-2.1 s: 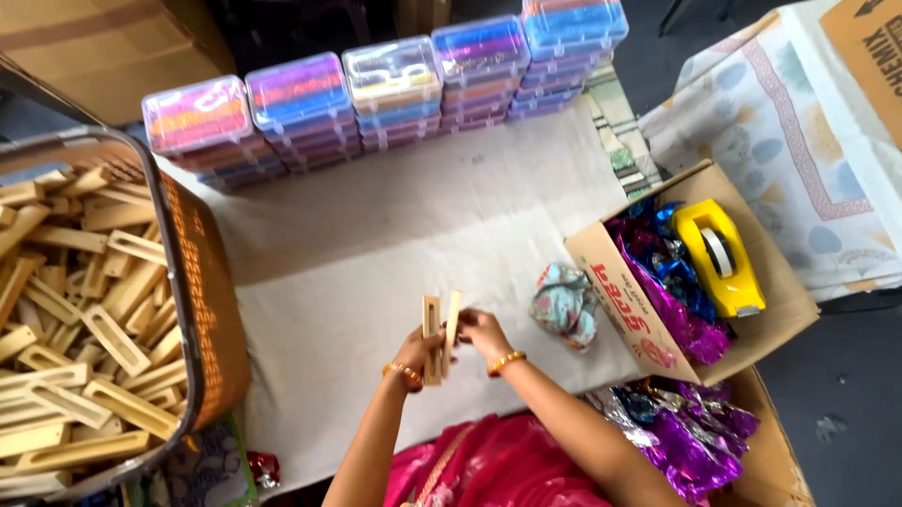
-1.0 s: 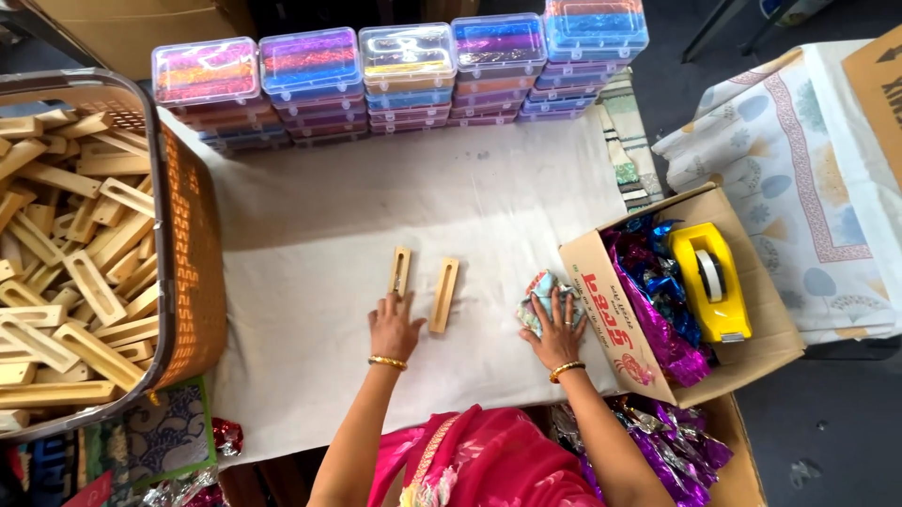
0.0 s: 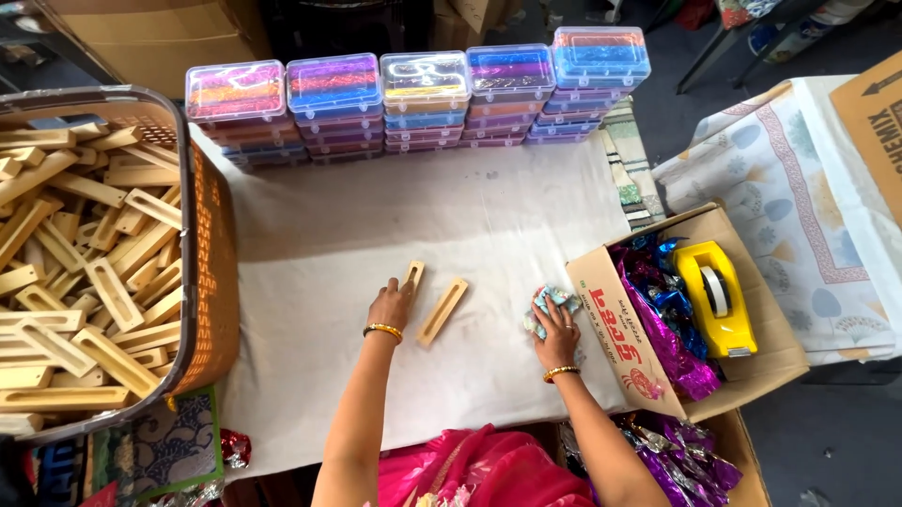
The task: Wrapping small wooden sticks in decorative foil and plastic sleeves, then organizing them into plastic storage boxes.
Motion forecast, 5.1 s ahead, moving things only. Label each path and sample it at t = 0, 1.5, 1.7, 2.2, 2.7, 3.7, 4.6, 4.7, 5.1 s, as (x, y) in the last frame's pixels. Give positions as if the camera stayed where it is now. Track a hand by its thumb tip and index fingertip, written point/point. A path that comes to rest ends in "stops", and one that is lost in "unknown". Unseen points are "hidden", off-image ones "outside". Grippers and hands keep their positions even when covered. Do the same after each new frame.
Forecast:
light blue patterned cloth: (552, 310) (489, 333) (489, 334) (478, 328) (488, 331) (487, 337) (479, 345) (486, 338) (493, 329)
left hand: (403, 301)/(410, 285) (485, 346)/(467, 310) (479, 345)/(458, 306) (463, 343)/(452, 308) (466, 353)/(458, 302) (476, 342)/(476, 320) (473, 358)/(467, 337) (471, 356)/(470, 341) (446, 353)/(450, 349)
right hand: (531, 334)/(531, 303) (516, 344)/(503, 319) (503, 345)/(508, 305) (503, 338)/(508, 312) (483, 344)/(490, 308) (496, 344)/(491, 307) (480, 346)/(476, 337) (489, 338)/(484, 329) (493, 332)/(491, 322)

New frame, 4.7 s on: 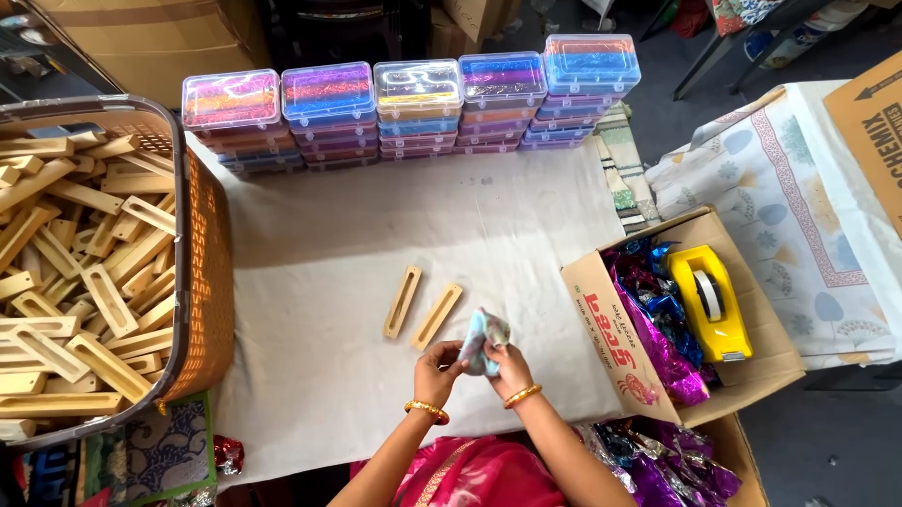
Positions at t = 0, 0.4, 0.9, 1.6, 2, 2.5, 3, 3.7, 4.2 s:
slotted wooden stick: (437, 315) (437, 315) (437, 315) (441, 333) (427, 330) (430, 332) (432, 330) (434, 342) (448, 326)
light blue patterned cloth: (482, 342) (488, 333) (493, 341) (495, 329) (415, 348) (419, 345) (413, 349) (447, 316) (454, 298)
left hand: (466, 361)/(465, 346) (442, 358)/(446, 354) (333, 492)/(334, 474) (422, 357)/(423, 346) (406, 366)/(396, 335) (409, 365)/(399, 335) (404, 367)/(396, 332) (416, 362)/(403, 331) (438, 337)/(436, 328)
right hand: (485, 342)/(480, 333) (489, 337)/(487, 327) (496, 356)/(490, 321) (513, 343)/(496, 318) (426, 363)/(407, 349) (429, 357)/(410, 344) (427, 365)/(403, 347) (450, 332)/(434, 315) (463, 300)/(449, 288)

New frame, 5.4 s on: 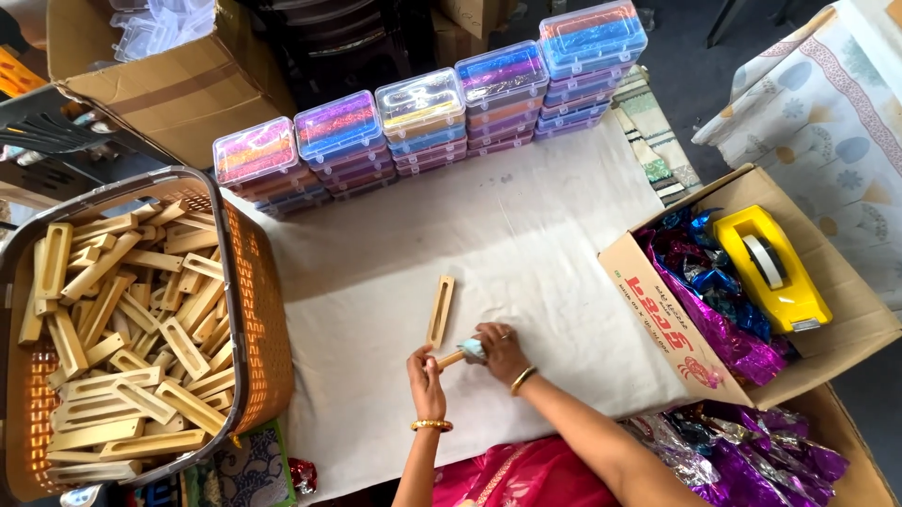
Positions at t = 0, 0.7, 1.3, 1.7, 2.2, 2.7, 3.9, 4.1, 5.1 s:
slotted wooden stick: (457, 355) (481, 342) (481, 346) (475, 355) (479, 356) (478, 358) (456, 359) (456, 364) (474, 346)
light blue patterned cloth: (476, 348) (472, 351) (460, 363) (494, 327) (503, 325) (499, 336) (468, 361) (463, 358) (484, 322)
left hand: (430, 356)/(432, 348) (458, 365)/(453, 350) (458, 375)/(445, 349) (466, 373)/(444, 345) (468, 376)/(440, 342) (465, 378)/(444, 342) (454, 351)/(456, 345) (448, 360)/(442, 353) (462, 372)/(455, 364)
right hand: (468, 354)/(472, 335) (479, 359)/(463, 352) (469, 375)/(451, 367) (496, 340)/(482, 325) (512, 339)/(495, 321) (515, 340)/(487, 327) (470, 361)/(459, 351) (466, 359)/(458, 349) (491, 328)/(480, 325)

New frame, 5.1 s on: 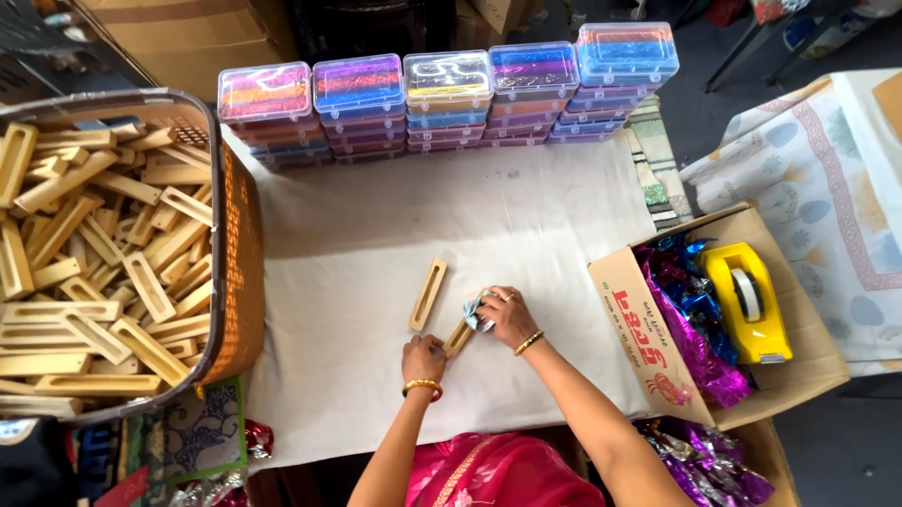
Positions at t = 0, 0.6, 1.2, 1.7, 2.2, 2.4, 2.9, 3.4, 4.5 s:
slotted wooden stick: (462, 332) (461, 333) (461, 329) (464, 330) (463, 334) (477, 324) (478, 319) (470, 323) (452, 330)
light blue patterned cloth: (479, 310) (474, 315) (471, 325) (489, 309) (482, 319) (452, 347) (529, 297) (476, 318) (473, 336)
left hand: (446, 356)/(440, 347) (439, 353)/(439, 346) (435, 350)/(438, 341) (435, 350)/(438, 341) (436, 348)/(439, 340) (437, 348)/(440, 340) (457, 358)/(456, 330) (451, 340)/(454, 337) (439, 323)/(432, 320)
right hand: (486, 318)/(475, 312) (483, 318)/(473, 314) (472, 328)/(466, 323) (501, 309)/(494, 305) (481, 322)/(480, 316) (461, 349)/(453, 345) (531, 307)/(531, 288) (487, 325)/(473, 308) (470, 344)/(476, 319)

